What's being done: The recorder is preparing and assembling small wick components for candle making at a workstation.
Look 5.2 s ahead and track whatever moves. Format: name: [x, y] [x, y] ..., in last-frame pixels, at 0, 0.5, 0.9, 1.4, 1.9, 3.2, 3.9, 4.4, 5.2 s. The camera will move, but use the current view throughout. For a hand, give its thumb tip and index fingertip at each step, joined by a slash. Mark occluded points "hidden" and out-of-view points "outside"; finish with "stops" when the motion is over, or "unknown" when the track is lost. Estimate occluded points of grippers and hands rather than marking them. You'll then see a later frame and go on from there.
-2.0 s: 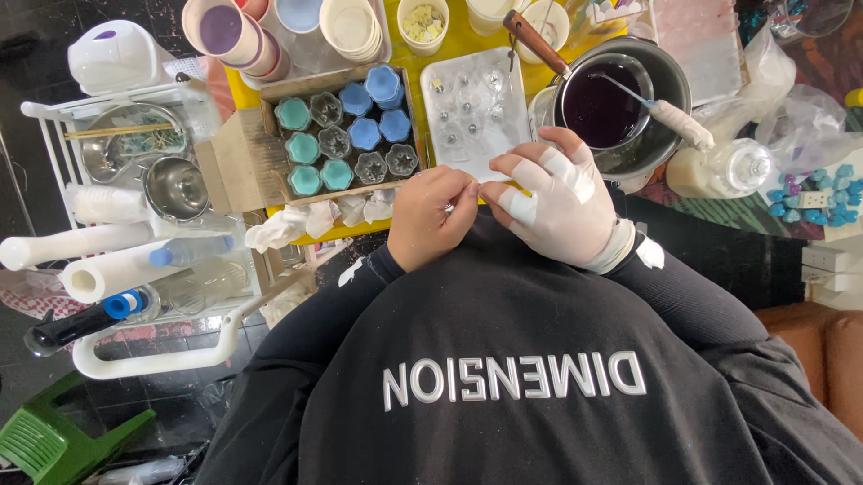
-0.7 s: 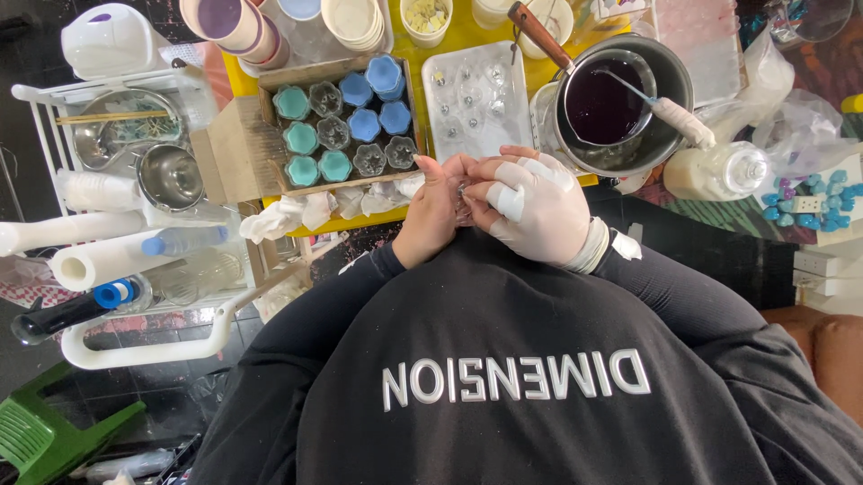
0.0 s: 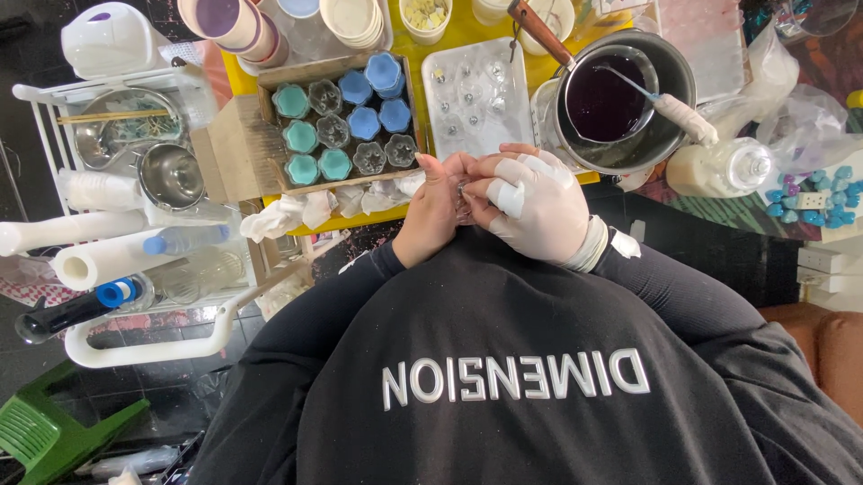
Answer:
small clear mold cap with metal wick tab: [461, 202] [460, 198] [458, 199] [457, 199] [460, 190] [479, 201] [485, 164] [477, 154] hidden
left hand: [419, 156]/[481, 177] [421, 155]/[485, 176] [423, 153]/[486, 170] [424, 155]/[489, 160] [427, 142]/[488, 161] [456, 144]/[496, 207] [358, 174]/[376, 156] [364, 176]/[379, 163] [358, 177]/[377, 174]
right hand: [472, 203]/[470, 191] [472, 204]/[469, 190] [472, 207]/[472, 193] [467, 207]/[469, 195] [467, 199]/[475, 194] [476, 227]/[484, 192] [479, 175]/[482, 151] [473, 161]/[483, 139] [453, 93]/[455, 92]

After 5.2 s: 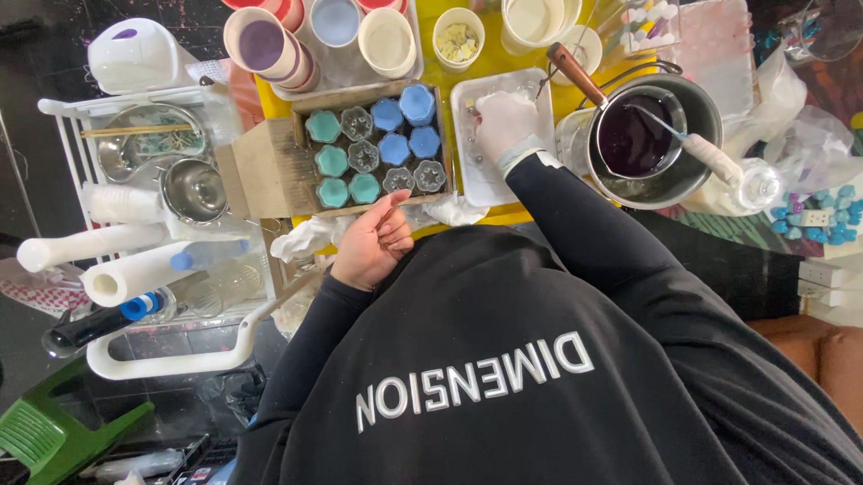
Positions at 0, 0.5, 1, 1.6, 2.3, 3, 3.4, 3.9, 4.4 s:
small clear mold cap with metal wick tab: [473, 110] [474, 149] [481, 191] [479, 192] [474, 201] [415, 217] [414, 214] [473, 189] [501, 125]
small yellow putty piece: [469, 104] [470, 140] [484, 178] [483, 182] [480, 185] [475, 71] hidden hidden hidden
left hand: [386, 198]/[405, 197] [428, 176]/[453, 176] [470, 153]/[504, 179] [476, 167]/[495, 193] [475, 169]/[477, 208] [402, 193]/[435, 213] [397, 190]/[430, 210] [460, 162]/[495, 174] [447, 168]/[477, 184]
right hand: [478, 118]/[479, 116] [498, 171]/[483, 158] [507, 219]/[498, 200] [507, 200]/[493, 183] [497, 203]/[487, 185] [481, 71]/[476, 78] [474, 71]/[471, 66] [478, 219]/[476, 160] [486, 146]/[497, 107]

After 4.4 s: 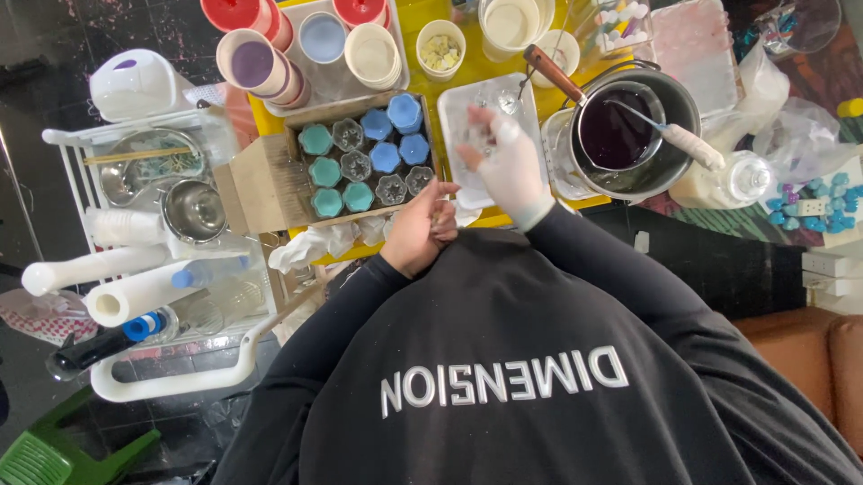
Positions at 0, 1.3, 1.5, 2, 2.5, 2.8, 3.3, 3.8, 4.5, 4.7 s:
small clear mold cap with metal wick tab: [476, 135] [445, 110] stops
crumpled white tissue: [464, 213] [464, 213] [464, 213] [353, 244] [351, 246] [349, 246] [345, 243] [339, 243] [400, 218] [416, 204]
left hand: [426, 179]/[456, 192] [334, 214]/[338, 217] [310, 216]/[320, 236] [263, 270]/[278, 280] [308, 258]/[319, 267] [347, 241]/[349, 236] [361, 241]/[358, 241] [339, 244]/[345, 244] [375, 215]/[374, 228] [389, 209]/[396, 219]
right hand: [460, 155]/[467, 118] [441, 178]/[432, 157] [429, 236]/[418, 227] [383, 237]/[372, 230] [388, 232]/[393, 230] [380, 235]/[381, 225] [386, 229]/[374, 216] [390, 222]/[391, 213] [427, 205]/[422, 198] [447, 194]/[443, 187]

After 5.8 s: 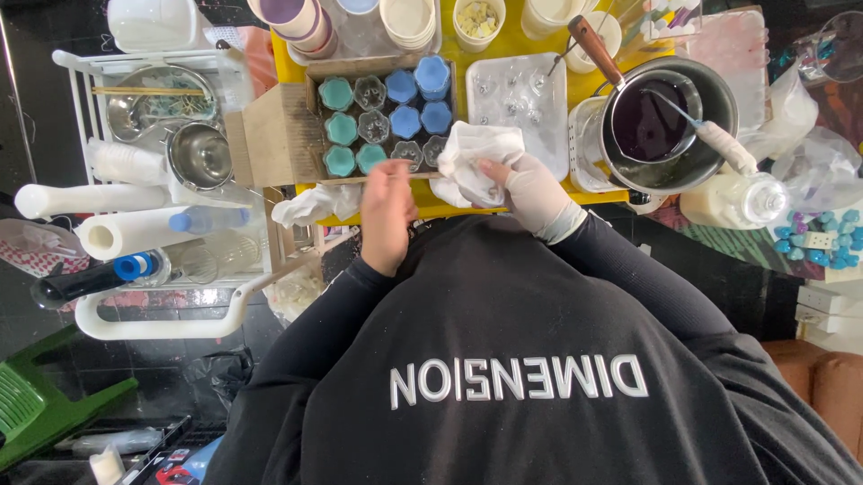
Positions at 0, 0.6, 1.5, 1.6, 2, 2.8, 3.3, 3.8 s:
crumpled white tissue: [475, 164] [468, 180] [466, 178] [467, 178] [471, 177] [456, 177] [456, 178] [437, 181]
left hand: [418, 176]/[417, 168] [413, 180]/[474, 153] [435, 176]/[407, 117] [439, 187]/[415, 120] [451, 205]/[446, 130] [437, 236]/[405, 134] [433, 207]/[444, 166] [412, 203]/[408, 194]
right hand: [483, 163]/[468, 153] [477, 175]/[456, 170] [472, 174]/[449, 167] [472, 174]/[450, 166] [474, 175]/[453, 170] [476, 175]/[456, 169] [460, 183]/[447, 180] [440, 196]/[438, 164]

